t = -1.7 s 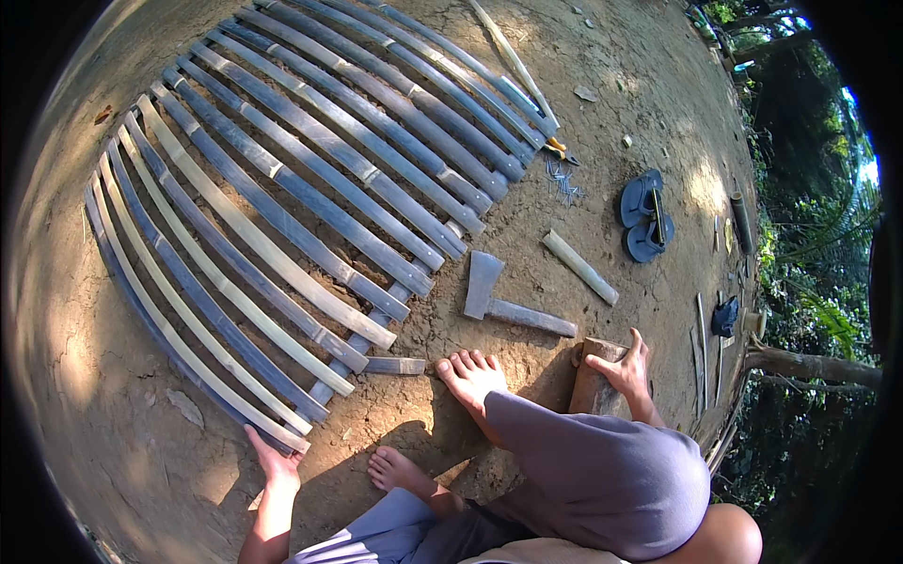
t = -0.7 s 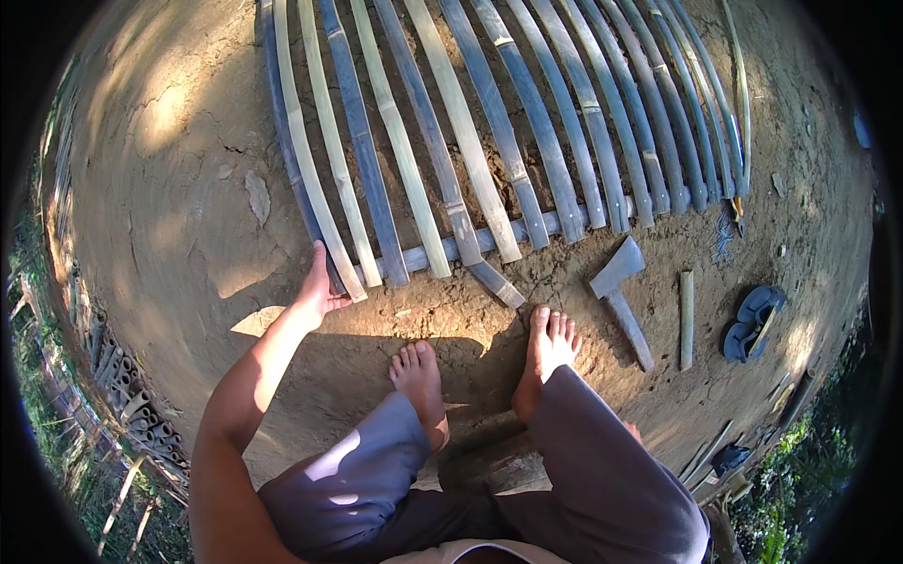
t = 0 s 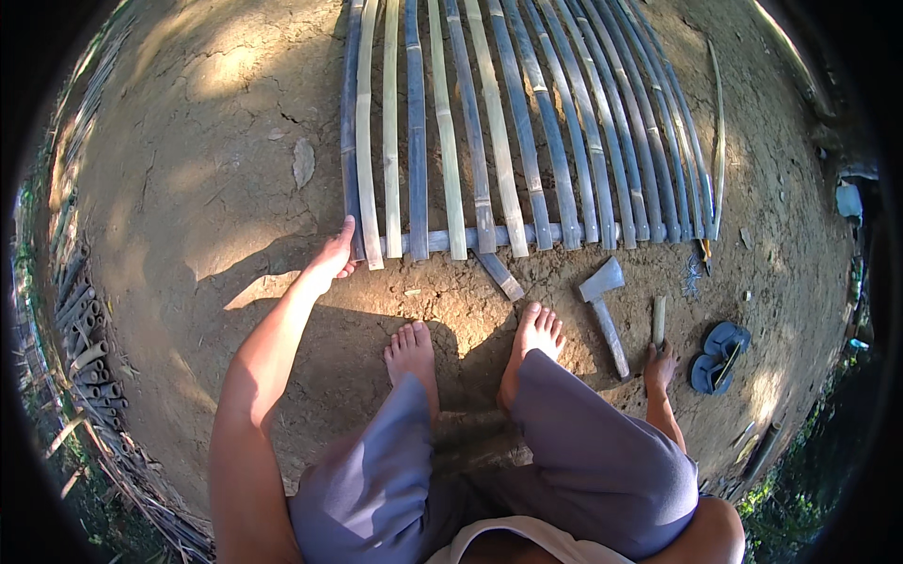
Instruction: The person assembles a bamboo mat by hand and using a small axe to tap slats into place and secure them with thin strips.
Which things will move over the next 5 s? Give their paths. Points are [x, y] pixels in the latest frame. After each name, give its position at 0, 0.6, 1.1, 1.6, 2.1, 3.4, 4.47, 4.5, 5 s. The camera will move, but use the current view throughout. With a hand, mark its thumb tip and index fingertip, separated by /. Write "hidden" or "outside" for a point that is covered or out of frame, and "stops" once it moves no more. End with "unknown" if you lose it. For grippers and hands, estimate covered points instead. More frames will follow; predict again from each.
short pale bamboo piece: [659, 327] [481, 312] [445, 285] [438, 293] [450, 292] stops
bamboo slat mat: [519, 113] [511, 107] [517, 103] [505, 86] [518, 102] stops
left hand: [350, 217]/[356, 253] [349, 214]/[351, 249] [363, 224]/[360, 251] [362, 226]/[366, 246] [355, 225]/[362, 247] [363, 225]/[352, 217] [463, 298]/[437, 287] [465, 300]/[438, 287] [470, 299]/[439, 280]
right hand: [653, 345]/[667, 338] [483, 315]/[487, 292] [447, 333]/[450, 278] [455, 266]/[450, 234] [438, 323]/[431, 268] [680, 280]/[681, 286] [523, 237]/[512, 225] [526, 233]/[515, 222] [505, 244]/[504, 228]

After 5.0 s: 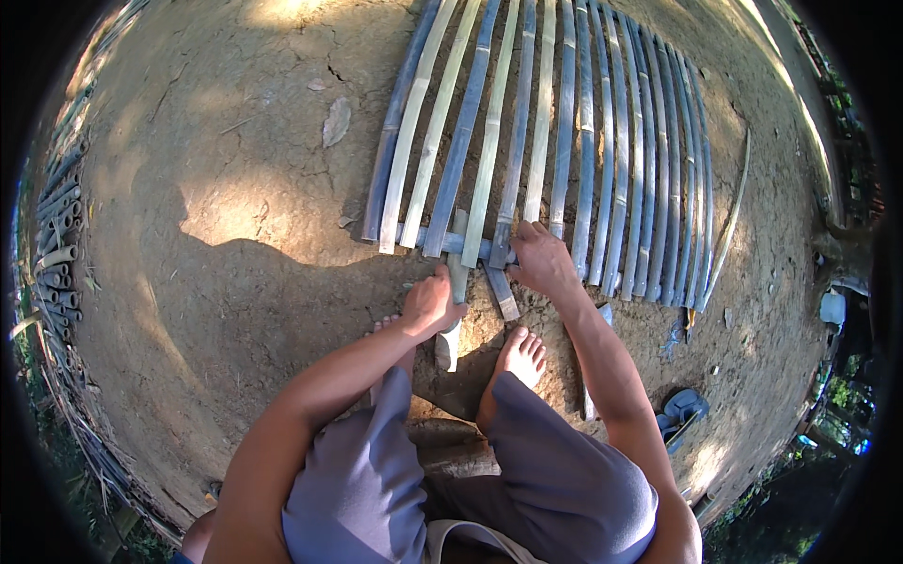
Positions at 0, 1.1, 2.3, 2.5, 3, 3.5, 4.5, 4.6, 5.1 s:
small axe: [595, 352] [595, 352] [595, 352] [595, 352] [588, 347] [592, 342] [507, 261] [512, 251] [526, 258]
left hand: [464, 306]/[439, 278] [479, 263]/[457, 266] [469, 247]/[470, 241] [470, 246]/[467, 241] [472, 245]/[471, 241] [474, 247]/[475, 243] [476, 248]/[476, 248] [476, 247]/[475, 247] [470, 257]/[472, 243]
right hand: [515, 264]/[519, 248] [486, 241]/[486, 237] [497, 257]/[491, 240] [562, 293]/[570, 277] [570, 364]/[587, 360] [573, 359]/[582, 367] [504, 300]/[526, 265] [508, 297]/[531, 262] [510, 297]/[535, 258]

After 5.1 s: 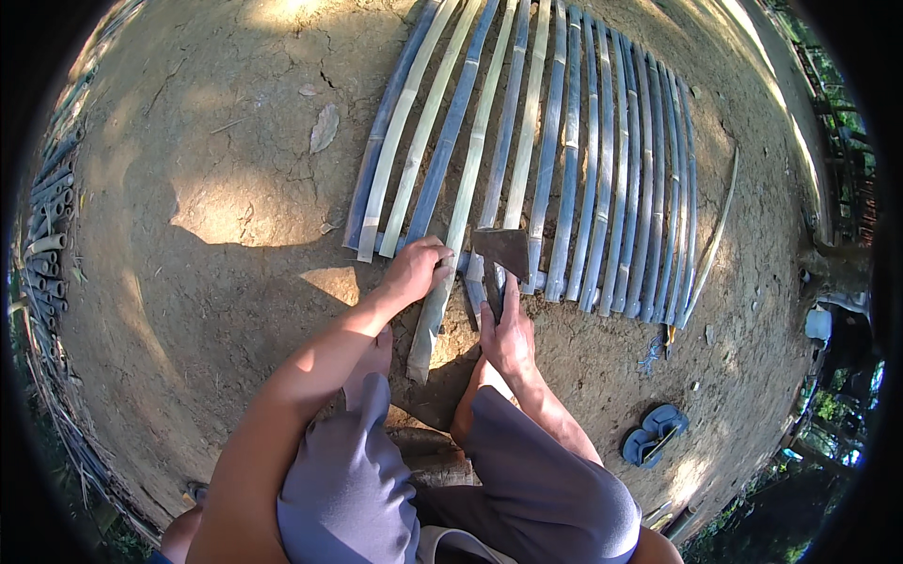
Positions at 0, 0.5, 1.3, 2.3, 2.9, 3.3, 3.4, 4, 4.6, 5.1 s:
small axe: [499, 271] [485, 269] [474, 277] [496, 278] [510, 280] [465, 277] [468, 264] [592, 367] [596, 373] [596, 373]
left hand: [448, 268]/[450, 255] [447, 281]/[465, 220] unknown
right hand: [485, 309]/[512, 271] [486, 314]/[508, 273] [477, 311]/[496, 278] [480, 313]/[503, 274] [490, 305]/[522, 269] [482, 311]/[499, 269] [480, 309]/[498, 261] [566, 381]/[580, 375] [435, 314]/[425, 303] [425, 310]/[427, 317]

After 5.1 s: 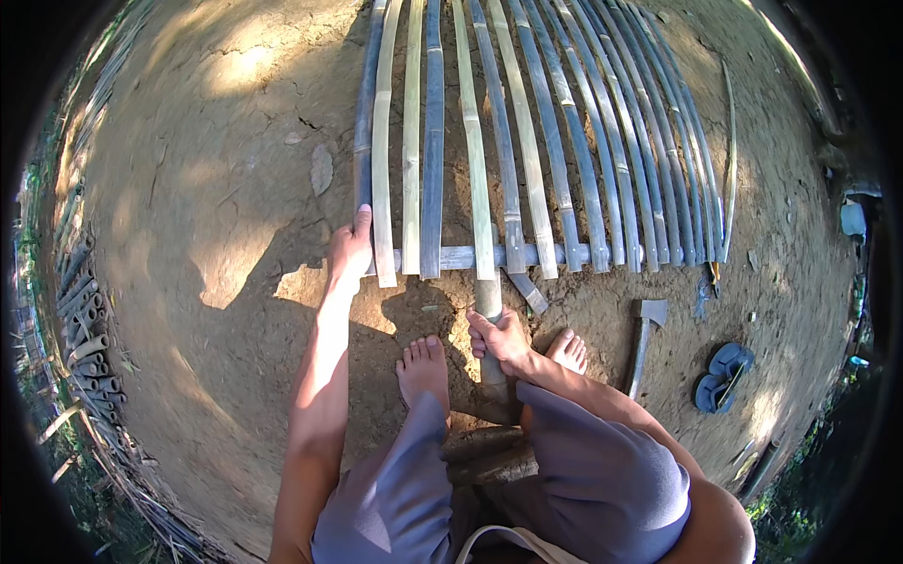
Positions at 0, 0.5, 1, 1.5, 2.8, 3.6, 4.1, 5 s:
short pale bamboo piece: [490, 324] [492, 330] [450, 320] [465, 321] stops
left hand: [364, 206]/[374, 240] [359, 200]/[370, 232] [361, 205]/[368, 237] [379, 220]/[370, 235] [422, 252]/[402, 228] [444, 276]/[435, 249] [431, 280]/[424, 246] [445, 277]/[430, 248]
right hand: [467, 314]/[470, 319] [469, 328]/[466, 322] [450, 340]/[460, 334] [457, 307]/[458, 275] [452, 286]/[450, 242] [455, 287]/[453, 246] [622, 311]/[626, 304] [700, 314]/[705, 313]

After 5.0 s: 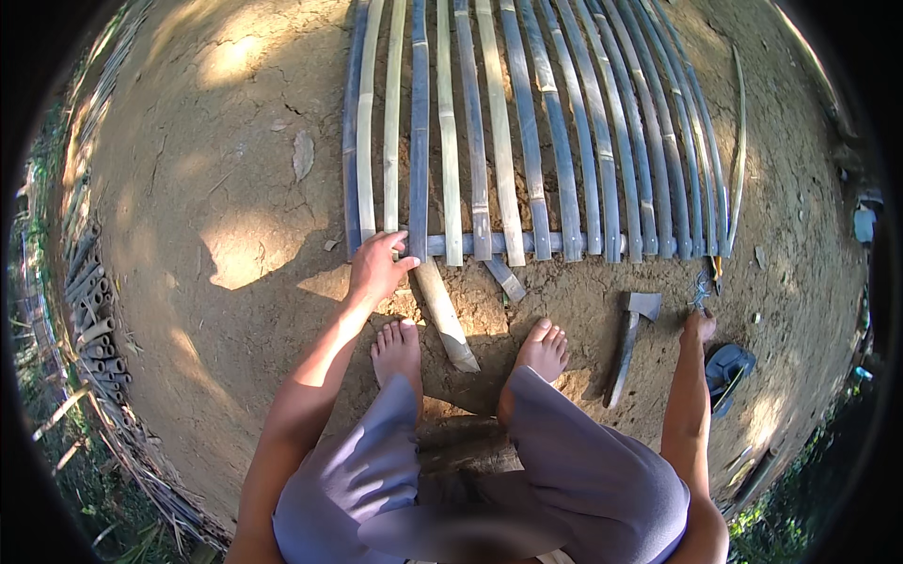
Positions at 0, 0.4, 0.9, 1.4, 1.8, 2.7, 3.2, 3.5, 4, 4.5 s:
small axe: [631, 337] [631, 337] [631, 337] [631, 337] [631, 337] [636, 327] [633, 313] [555, 256] [422, 247] [435, 243]
small metal nail: hidden hidden [451, 220] [421, 239] [413, 247] [419, 246] [420, 243] [422, 243] stops
left hand: [417, 262]/[403, 233] [421, 262]/[407, 233] [423, 258]/[410, 237] [421, 257]/[410, 243] [419, 246]/[415, 237] [418, 243]/[414, 241] [418, 243]/[415, 240] stops
right hand: [696, 307]/[702, 306] [652, 251]/[653, 246] [456, 223]/[456, 216] [427, 240]/[425, 231] [421, 245]/[412, 236] [624, 338]/[643, 332] [623, 323]/[624, 326] [543, 290]/[557, 259] [455, 281]/[459, 241] [452, 276]/[461, 237]

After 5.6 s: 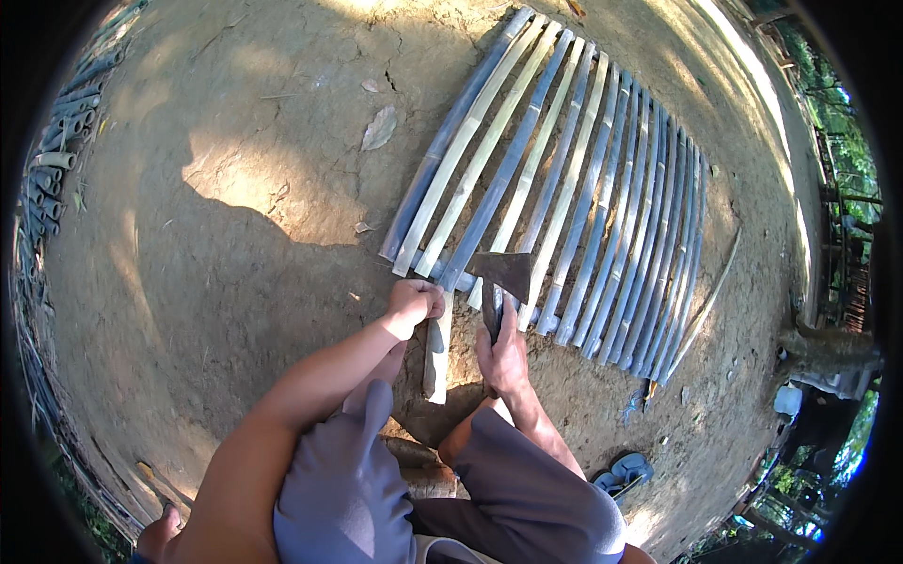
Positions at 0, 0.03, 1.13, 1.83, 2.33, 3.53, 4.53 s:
small axe: [497, 288] [495, 287] [488, 278] [479, 283] [506, 285] [587, 406] [587, 406]
short pale bamboo piece: [437, 345] [437, 345] [437, 345] [437, 345] [437, 345] [437, 345] [455, 328]
bamboo slat mat: [581, 192] [581, 192] [581, 192] [581, 192] [581, 192] [583, 195] [597, 208]
left hand: [442, 287]/[445, 297] [442, 287]/[445, 296] [448, 286]/[448, 295] [447, 285]/[447, 293] [443, 284]/[441, 298] [403, 210]/[393, 233] [420, 185]/[409, 220]
right hand: [484, 329]/[509, 297] [482, 330]/[506, 296] [483, 311]/[504, 276] [480, 323]/[495, 290] [488, 313]/[510, 282] [458, 362]/[478, 336] [447, 335]/[458, 324]

